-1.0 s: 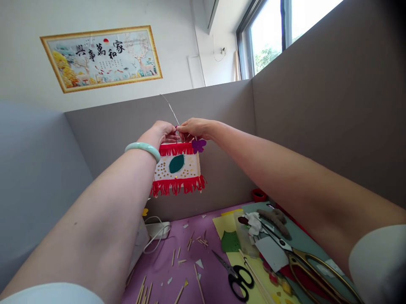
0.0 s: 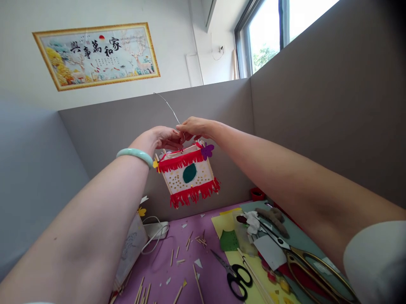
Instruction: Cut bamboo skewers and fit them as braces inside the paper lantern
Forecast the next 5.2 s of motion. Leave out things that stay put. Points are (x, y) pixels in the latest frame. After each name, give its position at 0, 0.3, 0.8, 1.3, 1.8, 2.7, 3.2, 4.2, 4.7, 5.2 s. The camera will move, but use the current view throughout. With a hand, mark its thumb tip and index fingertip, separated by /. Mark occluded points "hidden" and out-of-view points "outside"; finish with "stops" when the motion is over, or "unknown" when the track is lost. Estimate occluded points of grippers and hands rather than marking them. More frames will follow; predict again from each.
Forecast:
white paper lantern with red fringe: (188, 175) (187, 187) (185, 187) (187, 190) (191, 231) hidden outside outside (209, 287) (208, 293)
left hand: (182, 141)/(184, 139) (180, 147)/(179, 145) (178, 148)/(176, 147) (174, 150)/(174, 143) (177, 173)/(179, 173) outside/(149, 287) outside (172, 288)/(170, 294) (175, 285)/(176, 284) outside/(153, 294)
right hand: (175, 130)/(181, 139) (186, 130)/(190, 140) (198, 155)/(199, 162) (200, 160)/(199, 165) (195, 179)/(199, 187) outside (244, 303)/outside unknown

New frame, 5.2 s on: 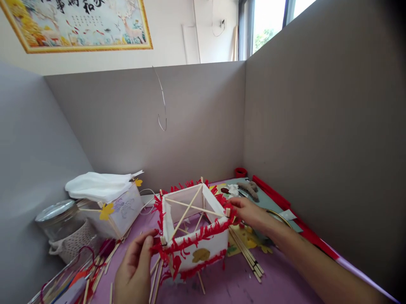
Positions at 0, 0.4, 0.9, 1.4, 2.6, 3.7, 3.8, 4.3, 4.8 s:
white paper lantern with red fringe: (193, 230) (191, 231) (181, 236) (195, 255) (194, 271) (189, 270) (189, 271) (190, 271) (195, 263)
left hand: (154, 235)/(152, 231) (183, 270)/(165, 248) (155, 250)/(149, 237) (170, 225)/(168, 224) outside/(163, 299) outside outside outside outside
right hand: (225, 212)/(224, 217) (229, 243)/(219, 235) outside/(203, 264) outside/(185, 301) outside (169, 297)/outside (169, 295)/outside outside outside

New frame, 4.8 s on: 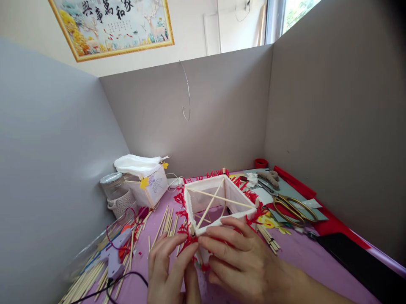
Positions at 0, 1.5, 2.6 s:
left hand: (184, 255)/(197, 245) (193, 235)/(192, 231) (169, 239)/(166, 227)
right hand: (213, 270)/(209, 268) (199, 225)/(197, 228) (244, 234)/(235, 239)

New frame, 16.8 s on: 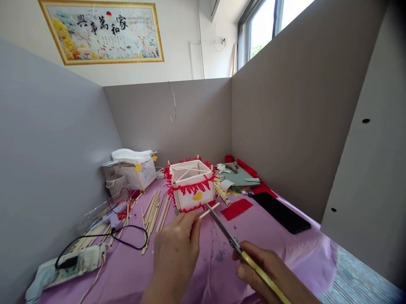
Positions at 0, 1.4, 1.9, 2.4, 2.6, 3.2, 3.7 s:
large gold-handled scissors: (241, 252) (243, 216) stops
bamboo skewer: (202, 216) (202, 183) (194, 176) stops
left hand: (198, 220)/(202, 217) (188, 193)/(190, 189) (174, 184)/(172, 177) (176, 183)/(176, 179) stops
right hand: (236, 263)/(239, 269) (220, 174)/(220, 176) (217, 167)/(220, 168) (214, 166)/(216, 167) stops

